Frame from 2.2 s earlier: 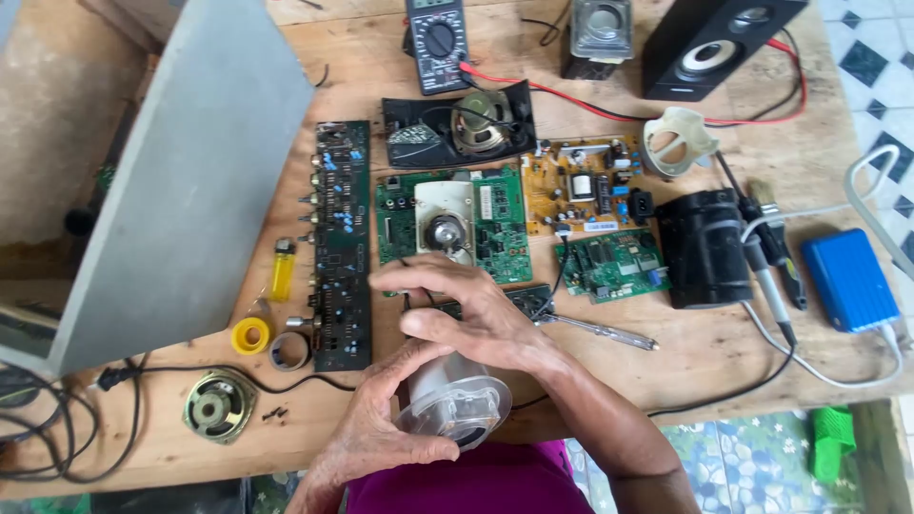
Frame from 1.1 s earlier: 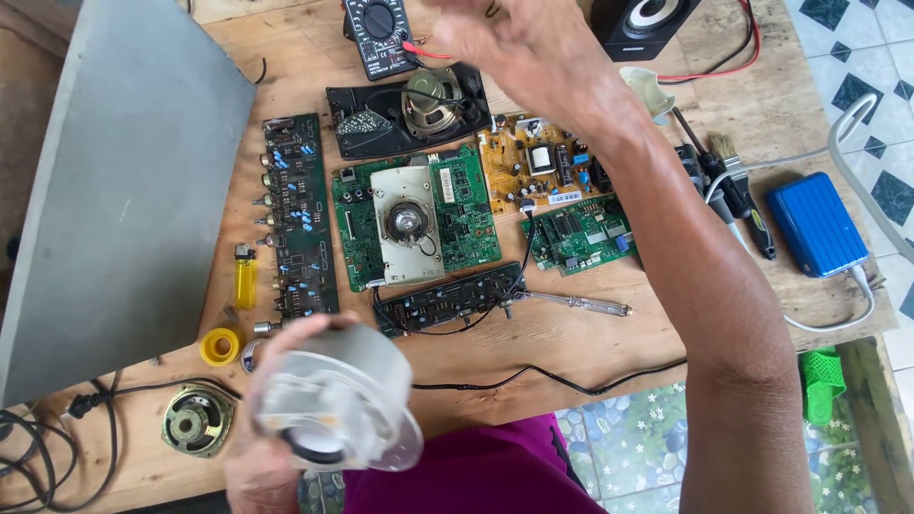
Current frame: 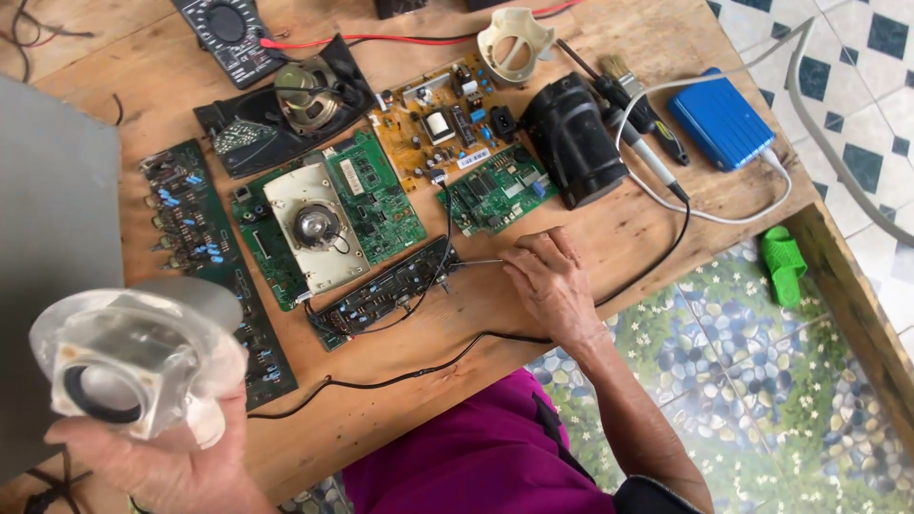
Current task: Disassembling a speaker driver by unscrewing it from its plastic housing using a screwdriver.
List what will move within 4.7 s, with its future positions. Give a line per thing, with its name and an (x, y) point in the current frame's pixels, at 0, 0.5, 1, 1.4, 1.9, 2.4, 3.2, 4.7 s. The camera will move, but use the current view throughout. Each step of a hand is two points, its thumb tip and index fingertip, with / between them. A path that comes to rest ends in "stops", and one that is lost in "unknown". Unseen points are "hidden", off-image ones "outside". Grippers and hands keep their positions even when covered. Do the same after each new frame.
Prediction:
clear plastic speaker housing with driver: (136, 357) (63, 328) (60, 337) (62, 340) (90, 337) (139, 324) (237, 275) (263, 281)
cream plastic speaker cover: (513, 44) (513, 44) (513, 44) (513, 44) (513, 44) (513, 44) (510, 46) (369, 153)
left hand: (66, 425)/(100, 322) outside/(36, 310) outside/(8, 317) outside/(7, 312) (14, 374)/(18, 311) (97, 333)/(51, 302) (199, 283)/(171, 260) (232, 285)/(209, 263)
right hand: (506, 260)/(502, 251) (434, 277)/(430, 277) (290, 403)/(230, 437) (205, 483)/(200, 496) (217, 483)/(228, 488) (233, 497)/(254, 489) (539, 21)/(541, 14) (386, 114)/(385, 117)

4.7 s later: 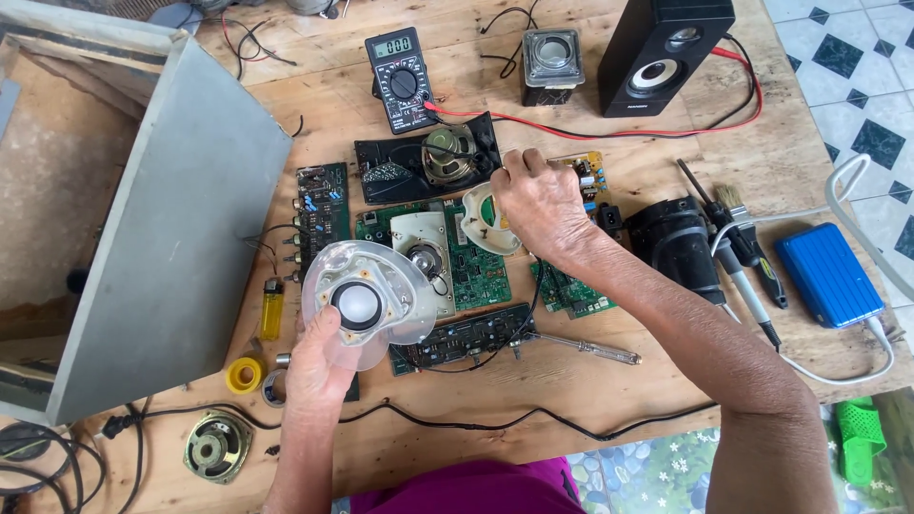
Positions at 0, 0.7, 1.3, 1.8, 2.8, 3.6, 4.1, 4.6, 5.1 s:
clear plastic speaker housing with driver: (366, 300) (360, 304) (355, 310) (361, 309) (360, 310) (396, 335) (388, 348) (382, 349) (381, 344)
left hand: (343, 296)/(329, 270) (339, 296)/(322, 271) (325, 323)/(322, 273) (330, 321)/(330, 274) (340, 300)/(321, 271) (381, 346)/(357, 283) (371, 370)/(355, 295) (370, 371)/(348, 297) (376, 364)/(355, 292)
right hand: (513, 188)/(511, 191) (516, 179)/(527, 187) (518, 190)/(517, 192) (497, 194)/(514, 187) (634, 180)/(644, 167) (398, 318)/(378, 328) (402, 328)/(385, 318) (400, 320)/(395, 325) (399, 311)/(409, 320)

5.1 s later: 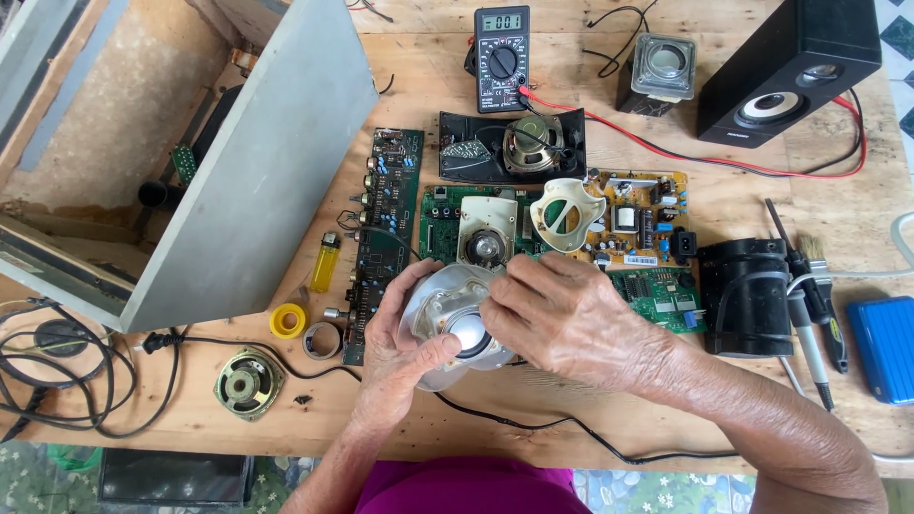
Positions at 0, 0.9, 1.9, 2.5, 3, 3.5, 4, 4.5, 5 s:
clear plastic speaker housing with driver: (457, 324) (470, 288) (487, 200) (485, 197) (491, 195) (499, 201) (502, 205) stops
clear-handled tester screwdriver: (643, 369) (643, 369) (698, 281) (706, 161) (702, 166) (685, 178) (681, 182) (683, 186) (673, 188)
left hand: (455, 343)/(435, 266) (447, 298)/(448, 233) (463, 199)/(457, 133) (468, 199)/(458, 136) (478, 202)/(462, 138) (485, 210)/(470, 140) (484, 209)/(476, 145) (486, 210)/(479, 149) (488, 210)/(482, 150)
right hand: (491, 296)/(499, 307) (602, 306)/(596, 288) (727, 277)/(745, 271) (731, 182)/(732, 155) (684, 182)/(743, 157) (658, 192)/(718, 166) (660, 194)/(713, 169) (664, 194)/(722, 173) (649, 202)/(698, 179)

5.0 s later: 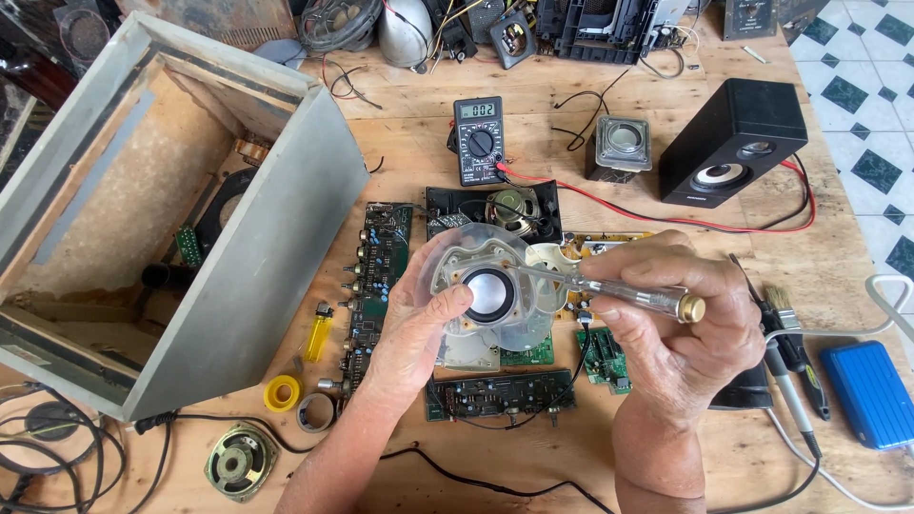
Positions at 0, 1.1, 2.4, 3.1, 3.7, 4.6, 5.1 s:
clear plastic speaker housing with driver: (483, 288) (493, 293) stops
clear-handled tester screwdriver: (614, 290) (589, 324) (626, 319) (594, 309) (572, 294) (619, 300) (613, 302)
left hand: (467, 292)/(461, 234) (482, 298)/(475, 243) (482, 301)/(472, 242) (482, 296)/(467, 239) (486, 297)/(470, 238) (491, 297)/(480, 242) (487, 297)/(479, 240)
right hand: (599, 297)/(640, 274) (540, 321)/(547, 308) (579, 311)/(602, 305) (589, 308)/(602, 299) (557, 305)/(593, 279) (604, 308)/(633, 279) (601, 306)/(624, 282)

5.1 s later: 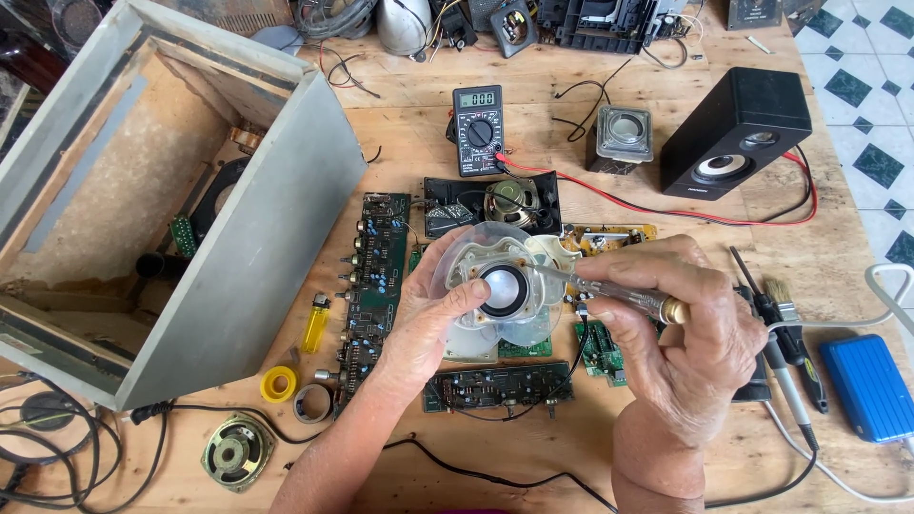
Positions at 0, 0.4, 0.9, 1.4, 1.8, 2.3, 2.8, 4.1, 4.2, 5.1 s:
clear-handled tester screwdriver: (611, 291) (606, 295) (601, 293) (625, 302) (622, 298) (613, 294) (608, 288) (577, 294) (590, 293) (597, 290)
right hand: (599, 296)/(622, 271) (587, 299)/(613, 277) (564, 296)/(611, 276) (614, 293)/(642, 294) (610, 290)/(636, 286) (605, 286)/(629, 284) (585, 279)/(639, 269) (565, 295)/(566, 282) (577, 295)/(601, 277) (587, 281)/(608, 272)

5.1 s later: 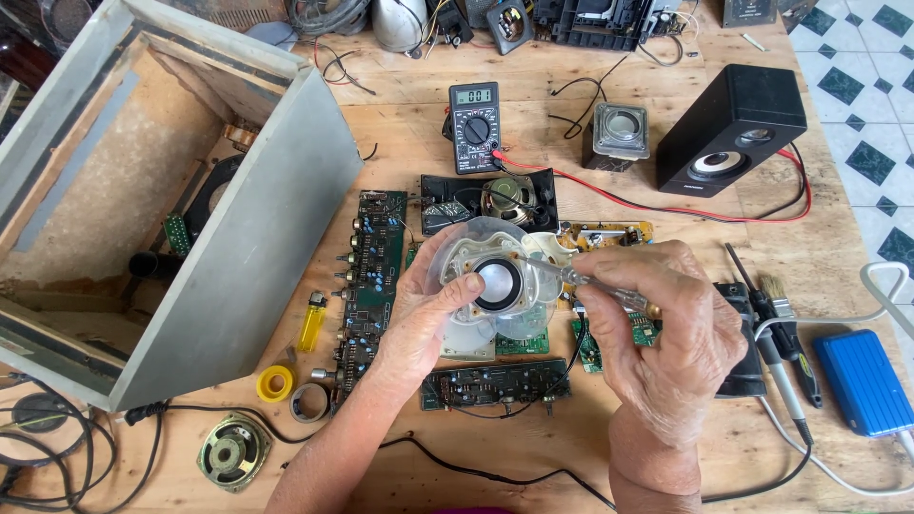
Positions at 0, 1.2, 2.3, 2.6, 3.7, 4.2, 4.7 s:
clear plastic speaker housing with driver: (491, 281) (488, 274) (467, 268) (457, 267) (448, 301) (446, 313) (447, 316)
clear-handled tester screwdriver: (597, 287) (555, 268) (576, 292) (562, 266) (526, 302) (518, 298) (568, 302)
left hand: (477, 281)/(468, 228) (473, 276)/(457, 225) (453, 267)/(438, 217) (444, 271)/(425, 219) (436, 309)/(415, 247) (431, 324)/(418, 258) (434, 326)/(420, 264)
right hand: (586, 278)/(607, 269) (566, 281)/(577, 264) (550, 288)/(559, 258) (573, 266)/(568, 249) (486, 311)/(505, 279) (492, 306)/(531, 273) (545, 311)/(588, 277)

